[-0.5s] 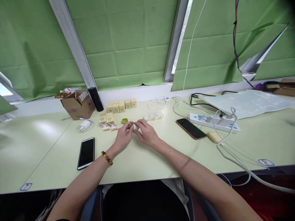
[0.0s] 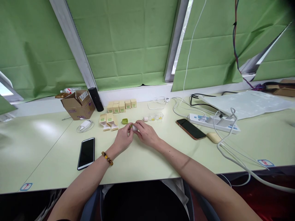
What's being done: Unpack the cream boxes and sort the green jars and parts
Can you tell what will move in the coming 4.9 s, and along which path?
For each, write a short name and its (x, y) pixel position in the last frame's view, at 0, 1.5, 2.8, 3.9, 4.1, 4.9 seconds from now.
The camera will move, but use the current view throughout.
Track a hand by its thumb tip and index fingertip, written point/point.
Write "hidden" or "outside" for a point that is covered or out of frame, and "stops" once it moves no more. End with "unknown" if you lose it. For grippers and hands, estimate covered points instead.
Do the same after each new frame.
green square jar lid: (132, 126) (134, 127) (135, 137) stops
white inner cap: (135, 128) (143, 117) (152, 110) (146, 112) (144, 113) (140, 119)
left hand: (132, 129)/(134, 124) (136, 131)/(134, 125) (135, 143)/(139, 133) (138, 121)/(138, 121) (137, 120)/(138, 122) (134, 120)/(135, 122)
right hand: (135, 130)/(132, 125) (143, 117)/(143, 116) (149, 113)/(153, 107) (145, 114)/(145, 109) (143, 114)/(142, 110) (141, 121)/(139, 119)

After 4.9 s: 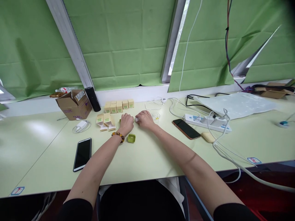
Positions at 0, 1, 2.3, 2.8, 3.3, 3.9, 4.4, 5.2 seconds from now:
green square jar lid: (131, 138) (131, 138) (134, 127) (134, 129) (134, 129) (134, 129) (133, 131) (132, 132)
left hand: (132, 121)/(132, 123) (121, 124)/(123, 124) (130, 131)/(131, 130) (129, 130)/(132, 130) (129, 131)/(132, 132) (133, 134)/(131, 122) (134, 135)/(135, 128) (132, 135)/(131, 129)
right hand: (139, 122)/(136, 119) (138, 126)/(137, 126) (137, 129)/(132, 128) (135, 132)/(132, 128) (135, 133)/(132, 129) (133, 133)/(134, 126) (136, 131)/(133, 132) (144, 121)/(143, 122)

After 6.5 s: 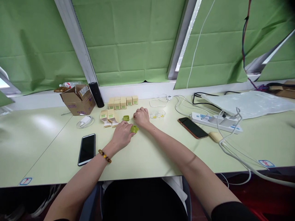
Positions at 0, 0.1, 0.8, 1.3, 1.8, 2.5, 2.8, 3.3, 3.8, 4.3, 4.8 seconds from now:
green square jar lid: (134, 129) (134, 129) (134, 122) (125, 115) (122, 115) (133, 122) (138, 129) (123, 110) (120, 117) stops
left hand: (134, 133)/(134, 130) (134, 133)/(134, 130) (134, 127)/(132, 118) (124, 118)/(129, 116) (118, 117)/(127, 119) (131, 125)/(130, 120) (133, 132)/(131, 128) (122, 115)/(122, 109) (119, 118)/(118, 118) (120, 118)/(118, 119) (120, 120)/(118, 121)
right hand: (136, 117)/(135, 118) (136, 118)/(135, 119) (145, 124)/(143, 123) (142, 131)/(140, 127) (142, 132)/(139, 128) stops

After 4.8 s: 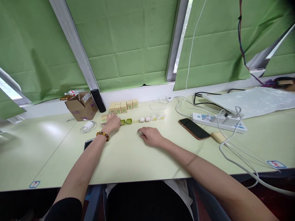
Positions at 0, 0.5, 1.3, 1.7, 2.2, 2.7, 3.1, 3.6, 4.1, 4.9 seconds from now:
small cream carton: (135, 103) (135, 103) (135, 103) (135, 103) (135, 103) (135, 103) (138, 105) (141, 113) (135, 132) (135, 133)
left hand: (121, 123)/(119, 125) (120, 123)/(118, 123) (118, 123)/(119, 117) (120, 112)/(121, 110) (126, 109)/(127, 106) (136, 109)/(136, 101) (137, 107)/(138, 101) (139, 114)/(138, 106) (134, 136)/(133, 124) (126, 136)/(130, 125)
right hand: (142, 135)/(139, 133) (142, 135)/(139, 133) (142, 135)/(139, 133) (142, 135)/(140, 134) (142, 135)/(139, 134) (141, 136)/(139, 134) (141, 135)/(139, 134) (146, 132)/(146, 132) (141, 139)/(146, 137) (141, 139)/(142, 128)

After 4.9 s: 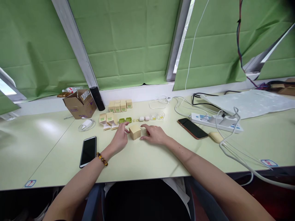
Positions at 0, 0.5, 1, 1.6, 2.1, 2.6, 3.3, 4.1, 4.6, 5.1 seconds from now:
small cream carton: (135, 132) (136, 131) (133, 130) (136, 133) (136, 136) (137, 136) (137, 126) (134, 128) (137, 130) (132, 126)
left hand: (126, 134)/(130, 124) (134, 138)/(132, 125) (133, 135)/(133, 125) (131, 136)/(137, 131) (130, 138)/(136, 132) (131, 137)/(137, 133) (133, 133)/(132, 127) (131, 133)/(134, 122) (130, 134)/(139, 126) (128, 131)/(132, 120)
right hand: (141, 138)/(142, 127) (140, 136)/(138, 126) (135, 133)/(134, 126) (137, 139)/(134, 124) (139, 137)/(137, 125) (138, 141)/(135, 126) (144, 122)/(150, 115) (139, 130)/(137, 127) (138, 130)/(139, 131) (144, 121)/(145, 123)

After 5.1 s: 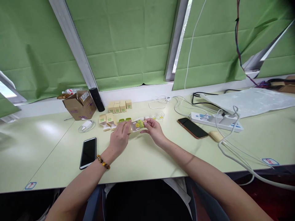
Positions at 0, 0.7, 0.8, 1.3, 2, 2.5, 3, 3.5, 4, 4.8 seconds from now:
small cream carton: (131, 127) (128, 123) (127, 122) (134, 127) (136, 125) (136, 123) (136, 124) (137, 127) (141, 121) (137, 123)
clear jar with green lid: (140, 125) (139, 133) (139, 134) (140, 136) (140, 136) (140, 136) (140, 136) (140, 136) (140, 136) hidden
left hand: (127, 131)/(131, 120) (122, 121)/(124, 120) (121, 121)/(125, 120) (127, 125)/(133, 124) (134, 134)/(130, 122) (133, 133)/(130, 122) (134, 134)/(130, 122) (135, 138)/(131, 123) (135, 139)/(141, 130) (134, 137)/(137, 133)
right hand: (143, 121)/(145, 123) (142, 130)/(140, 131) (141, 130)/(139, 131) (139, 129)/(135, 128) (141, 125)/(139, 124) (140, 127)/(138, 123) (137, 130)/(137, 124) (143, 122)/(140, 123) (145, 121)/(142, 125) (143, 123)/(138, 123)

